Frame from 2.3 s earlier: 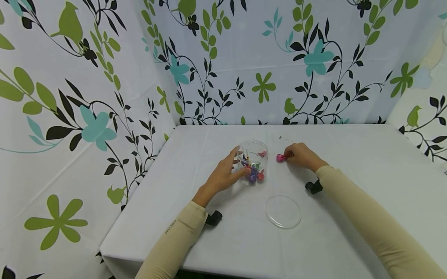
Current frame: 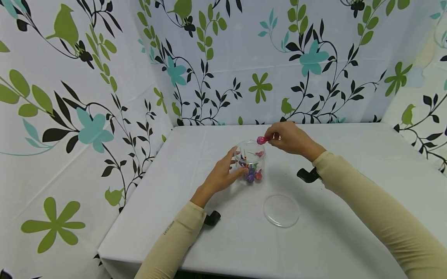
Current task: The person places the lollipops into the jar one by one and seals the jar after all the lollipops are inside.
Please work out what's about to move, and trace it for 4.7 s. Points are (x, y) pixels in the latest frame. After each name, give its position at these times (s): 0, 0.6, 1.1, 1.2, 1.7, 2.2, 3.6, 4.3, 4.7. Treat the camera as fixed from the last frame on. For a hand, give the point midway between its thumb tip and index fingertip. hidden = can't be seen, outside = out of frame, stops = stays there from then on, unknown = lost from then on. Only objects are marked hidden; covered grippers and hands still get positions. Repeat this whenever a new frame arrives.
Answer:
pink wrapped lollipop: (261, 140) (257, 145) (256, 149) (255, 149) (253, 153) hidden hidden hidden hidden
right hand: (264, 141) (258, 144) (254, 147) (254, 147) (253, 148) (259, 145) (257, 151) (257, 153) (259, 154)

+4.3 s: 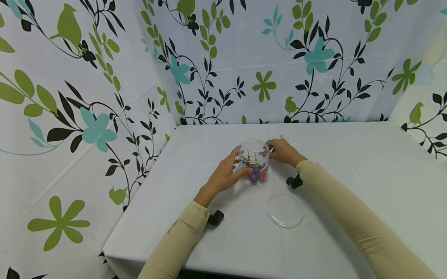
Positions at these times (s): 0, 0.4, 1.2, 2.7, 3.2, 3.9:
pink wrapped lollipop: (264, 153) (265, 153) (271, 152) (270, 141) (264, 145) hidden
right hand: (261, 153) (262, 154) (268, 152) (266, 143) (260, 147) (260, 147)

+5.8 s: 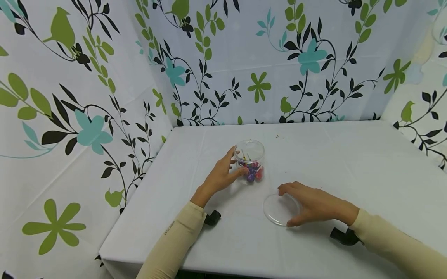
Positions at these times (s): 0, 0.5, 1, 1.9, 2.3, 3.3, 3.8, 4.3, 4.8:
clear round jar lid: (281, 209) (281, 208) (279, 178) (252, 150) stops
right hand: (278, 209) (279, 206) (277, 181) (252, 152) (250, 151) (248, 153) stops

